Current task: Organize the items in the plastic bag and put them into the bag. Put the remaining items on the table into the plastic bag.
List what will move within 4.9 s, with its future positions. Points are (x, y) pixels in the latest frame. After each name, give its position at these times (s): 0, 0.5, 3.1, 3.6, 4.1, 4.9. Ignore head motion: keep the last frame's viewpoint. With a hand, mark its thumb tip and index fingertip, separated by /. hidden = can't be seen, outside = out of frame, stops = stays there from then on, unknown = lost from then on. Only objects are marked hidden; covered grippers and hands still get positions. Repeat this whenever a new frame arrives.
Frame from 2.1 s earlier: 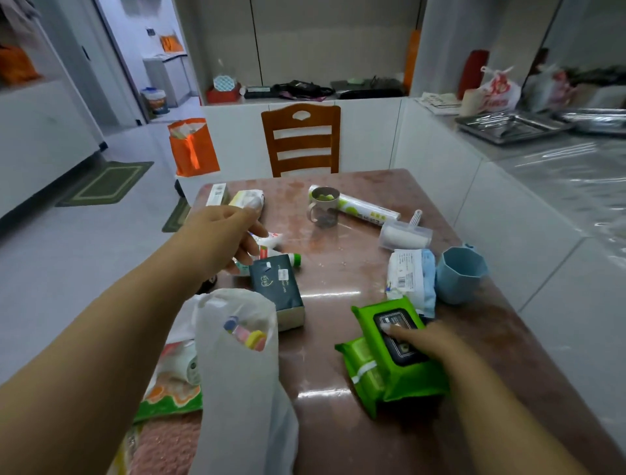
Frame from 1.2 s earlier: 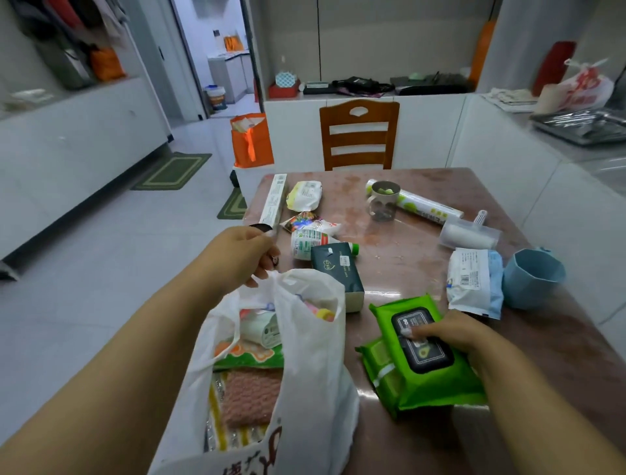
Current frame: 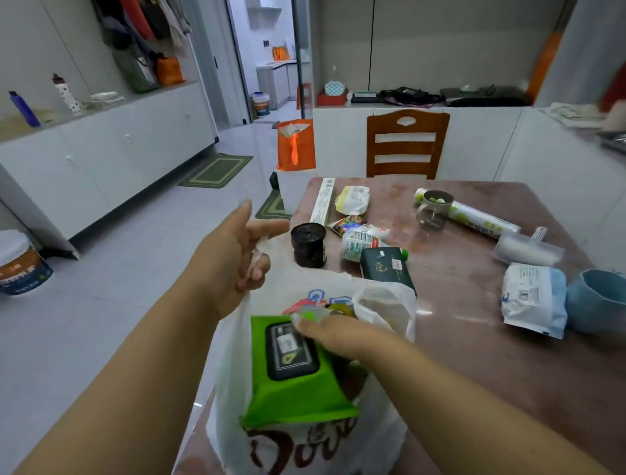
white Dove plastic bag: (308, 382) (334, 362) hidden hidden hidden (414, 305)
green wet wipes twin pack: (293, 372) (368, 304) stops
white salt bag with colorful print: (357, 228) (357, 228) (357, 227) (395, 233) (396, 232) hidden
yellow and white wipes pack: (353, 200) (353, 200) (353, 200) (356, 197) (368, 187) (450, 181)
left hand: (246, 203)/(288, 227) (270, 197)/(290, 221) unknown
right hand: (291, 322)/(299, 329) (374, 293)/(387, 309) (362, 209)/(371, 213) (403, 211)/(406, 219) (400, 216)/(401, 221) (458, 167)/(449, 164)

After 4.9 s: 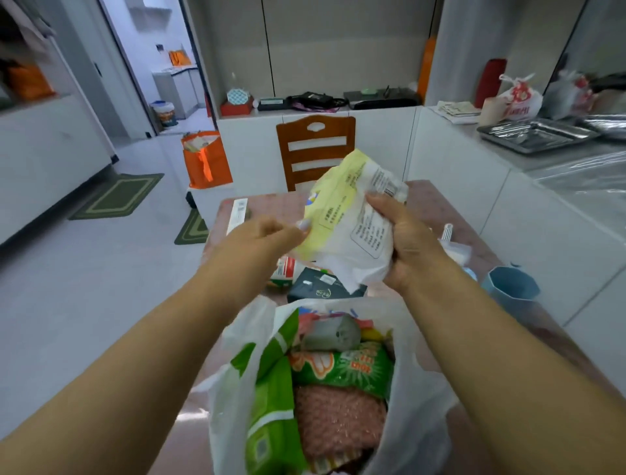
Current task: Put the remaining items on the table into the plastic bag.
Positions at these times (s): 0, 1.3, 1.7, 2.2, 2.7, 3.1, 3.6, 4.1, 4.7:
white Dove plastic bag: (328, 397) (330, 414) (336, 387) (325, 385) (322, 386) (326, 390) (327, 404) (324, 375) (324, 375)
yellow and white wipes pack: (350, 217) (383, 360) stops
blue and white wipes pack: (454, 288) (454, 288) (451, 294) (438, 289) (436, 288) (407, 205) (270, 372) (289, 377) (289, 377)
left hand: (311, 218)/(305, 239) (250, 258)/(262, 256) (312, 250)/(294, 272) (260, 233)/(277, 262) (208, 237)/(247, 264) (184, 228)/(237, 258) (162, 236)/(231, 266) (199, 203)/(219, 258) (276, 280)/(282, 254)
right hand: (357, 199)/(348, 195) (395, 301)/(394, 315) (449, 315)/(457, 321) (439, 298)/(439, 296) (427, 300)/(427, 300) (435, 199)/(421, 189) (264, 392)/(277, 358) (349, 222)/(357, 243) (323, 294)/(332, 279)

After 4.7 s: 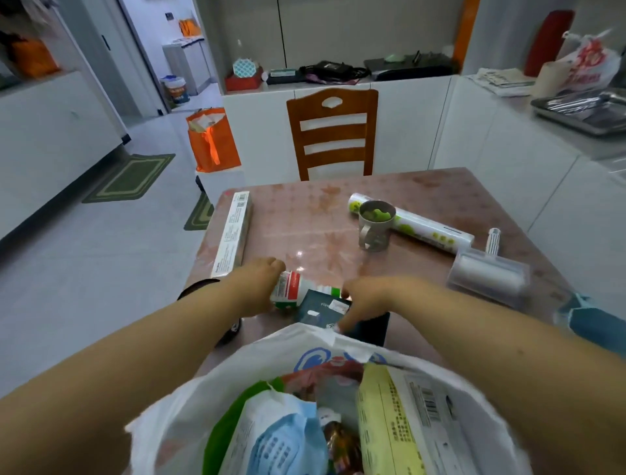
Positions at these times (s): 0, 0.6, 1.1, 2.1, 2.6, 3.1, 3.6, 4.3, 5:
white Dove plastic bag: (328, 411) (328, 411) (328, 411) (336, 438) (388, 444) (388, 450) stops
white bottle with green cap: (298, 290) (295, 235) (407, 299) (397, 419) stops
dark green tissue pack: (340, 317) (340, 317) (340, 317) (340, 317) (340, 317) (340, 317) (337, 285) (436, 361) (371, 433)
left hand: (274, 306)/(284, 271) (296, 269)/(284, 242) unknown
right hand: (333, 332)/(345, 304) (318, 248)/(338, 257) (353, 408)/(361, 290) (443, 393)/(464, 415) (522, 361)/(554, 372) (371, 234)/(400, 245) (343, 290)/(362, 283) outside/(604, 413) outside/(378, 456)

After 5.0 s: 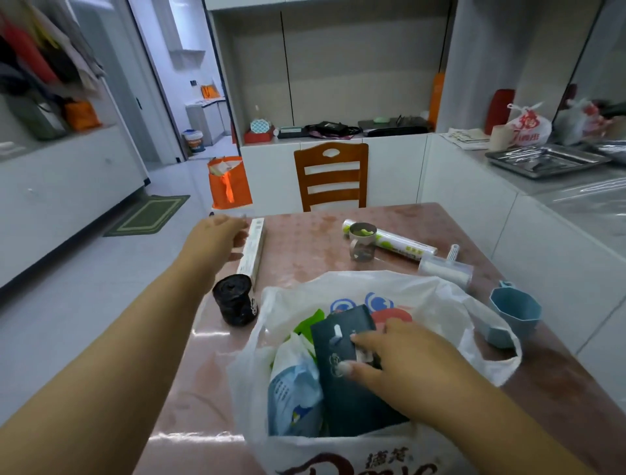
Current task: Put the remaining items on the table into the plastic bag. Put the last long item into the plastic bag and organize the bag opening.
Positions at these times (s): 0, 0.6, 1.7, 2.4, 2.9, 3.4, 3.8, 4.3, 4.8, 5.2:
white Dove plastic bag: (367, 382) (367, 382) (412, 391) (403, 348) (403, 348) (403, 348) (403, 348) (403, 348) (362, 401) (360, 387)
black garbage bag roll: (235, 300) (241, 305) (420, 338) stops
lint roller with clear cover: (446, 271) (446, 271) (446, 271) (446, 271) (440, 265) (431, 282) (424, 206) (380, 257) (363, 279) (367, 287)
left hand: (244, 219)/(250, 229) (259, 296)/(243, 272) (418, 307)/(410, 308) (376, 243)/(366, 239) (381, 251)/(372, 227) (363, 251)/(362, 243) (350, 242)/(342, 246) (314, 274)/(308, 313) (310, 272)/(334, 304) (260, 235)/(282, 253)
right hand: (337, 357)/(349, 329) (336, 263)/(347, 261) (441, 259)/(444, 251) (424, 243)/(432, 247) (430, 260)/(437, 250) (425, 293)/(435, 273) (408, 211)/(422, 200) (362, 253)/(374, 250) (351, 262)/(370, 268) (362, 273)/(362, 267)

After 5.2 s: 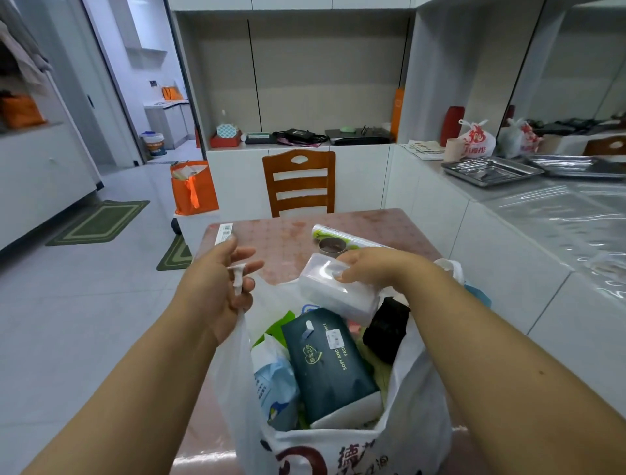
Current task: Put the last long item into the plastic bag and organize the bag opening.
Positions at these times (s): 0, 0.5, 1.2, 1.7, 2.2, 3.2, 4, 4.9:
white Dove plastic bag: (333, 387) (336, 384) (387, 331) (387, 331) (387, 331) (387, 331) (338, 401) (342, 394)
lint roller with clear cover: (338, 288) (321, 316) (334, 306) stops
gray mug: (333, 249) (333, 249) (333, 249) (337, 249) (334, 256) (343, 174) (288, 321) (288, 321)
blue faceted mug: (476, 296) (476, 296) (476, 296) (460, 307) (382, 279) (390, 227) (429, 348) (393, 339)
left hand: (232, 238)/(255, 255) (245, 228)/(270, 244) (299, 187)/(288, 221) (354, 249)/(341, 249) (346, 265)/(337, 270) (308, 242)/(292, 239) (269, 249)/(274, 260) (249, 220)/(272, 237)
right hand: (334, 274)/(332, 269) (310, 302)/(310, 284) (367, 187)/(374, 200) (439, 270)/(444, 264) (377, 283)/(374, 278) (367, 190)/(374, 182) (383, 307)/(373, 287) (378, 301)/(369, 301)

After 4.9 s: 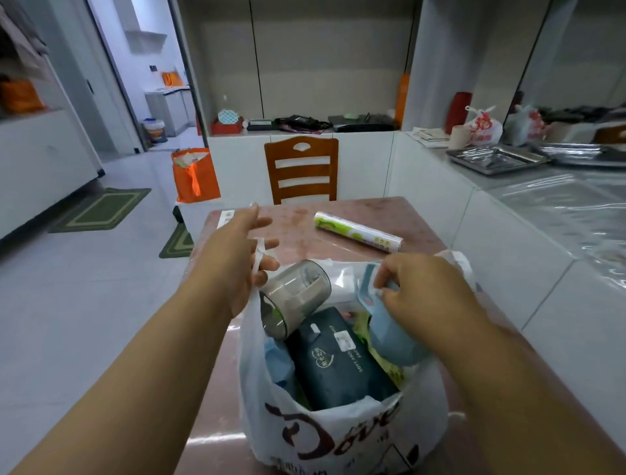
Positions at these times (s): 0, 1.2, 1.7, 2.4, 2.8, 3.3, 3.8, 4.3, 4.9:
white Dove plastic bag: (342, 377) (340, 382) (339, 343) (339, 343) (339, 343) (339, 343) (339, 343) (335, 376) (335, 370)
blue faceted mug: (394, 323) (389, 335) stops
long white and green box: (226, 219) (226, 219) (226, 219) (226, 232) (253, 238) (311, 198) (324, 168) (326, 184) (344, 149)
plastic wrap roll with green label: (358, 232) (358, 232) (358, 232) (350, 227) (334, 242) (334, 199) (350, 158) (357, 161) (328, 172)
left hand: (250, 201)/(273, 219) (246, 203)/(267, 221) (276, 174)/(276, 202) (264, 235)/(240, 229) (257, 254)/(244, 244) (309, 202)/(314, 206) (318, 165)/(321, 183) (286, 250)/(287, 280) (214, 182)/(263, 218)
right hand: (380, 284)/(370, 284) (282, 259)/(289, 254) (341, 178)/(354, 189) (348, 227)/(361, 225) (336, 256)/(348, 248) (328, 175)/(321, 193) (342, 116)/(324, 141) (351, 139)/(337, 147) (308, 214)/(335, 142)

